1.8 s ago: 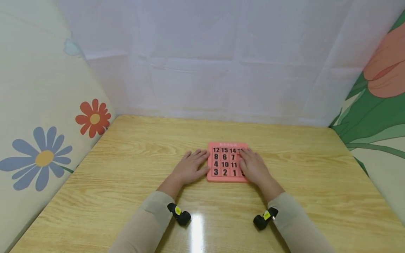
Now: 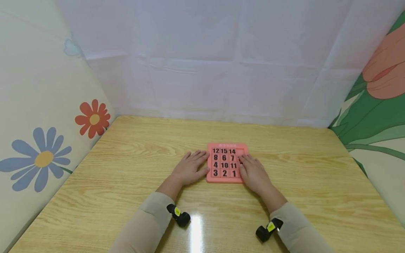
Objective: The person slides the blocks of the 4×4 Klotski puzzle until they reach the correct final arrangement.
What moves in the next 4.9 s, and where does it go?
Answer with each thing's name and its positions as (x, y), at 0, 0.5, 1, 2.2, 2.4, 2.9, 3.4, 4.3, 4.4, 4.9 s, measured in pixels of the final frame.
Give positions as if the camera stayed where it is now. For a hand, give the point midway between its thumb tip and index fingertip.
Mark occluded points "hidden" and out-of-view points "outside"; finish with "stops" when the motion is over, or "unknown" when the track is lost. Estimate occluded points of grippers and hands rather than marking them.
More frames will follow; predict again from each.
right hand: (226, 159) (216, 156) (219, 155) (213, 155) (208, 155) (209, 156) (213, 156) (213, 156) (210, 155) (200, 156)

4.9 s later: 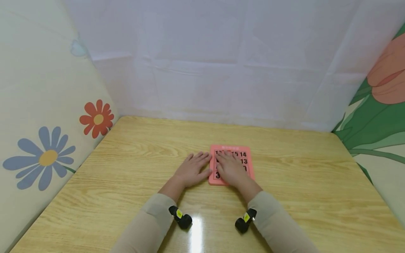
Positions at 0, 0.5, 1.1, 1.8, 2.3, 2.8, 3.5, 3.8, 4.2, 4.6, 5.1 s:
pink number 12 tile: (218, 153) (222, 153) (226, 153) stops
right hand: (203, 158) (206, 158) (210, 158) (209, 161) (204, 166) (204, 162) (204, 159) (204, 158) (206, 164) (207, 171) (206, 173)

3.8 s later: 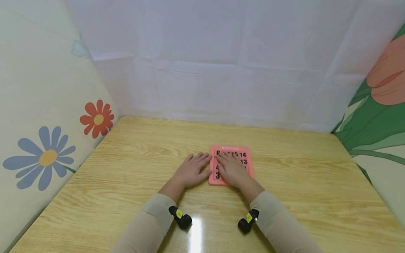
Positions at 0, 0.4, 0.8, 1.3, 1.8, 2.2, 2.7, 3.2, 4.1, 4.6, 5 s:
right hand: (204, 159) (206, 164) (207, 172) (206, 174) (206, 171) (205, 168) (205, 166) (206, 167) (206, 184) (205, 182) (205, 179)

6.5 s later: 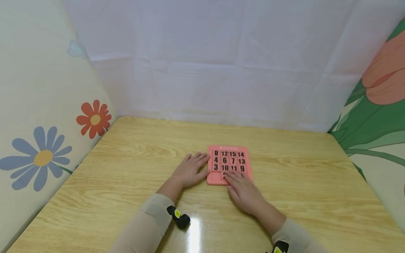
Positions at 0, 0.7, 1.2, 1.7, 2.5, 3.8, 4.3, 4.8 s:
pink number 2 tile: (225, 176) (222, 176) (218, 176) stops
pink number 5 tile: (243, 177) (243, 177) (243, 177) (243, 177) hidden (235, 176) stops
right hand: (213, 180) (211, 181) (207, 181) (205, 181) (225, 179) (221, 181) (223, 177) (227, 169)

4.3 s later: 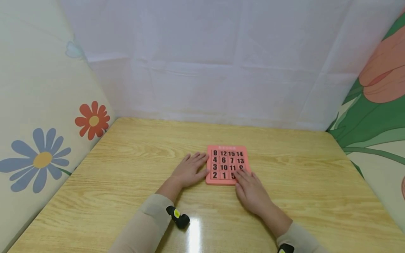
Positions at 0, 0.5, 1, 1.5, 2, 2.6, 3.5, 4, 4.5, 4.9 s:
right hand: (222, 177) (226, 169) (227, 173) (228, 177) (229, 176) (228, 163) (225, 167) (225, 170) (227, 163) (225, 157)

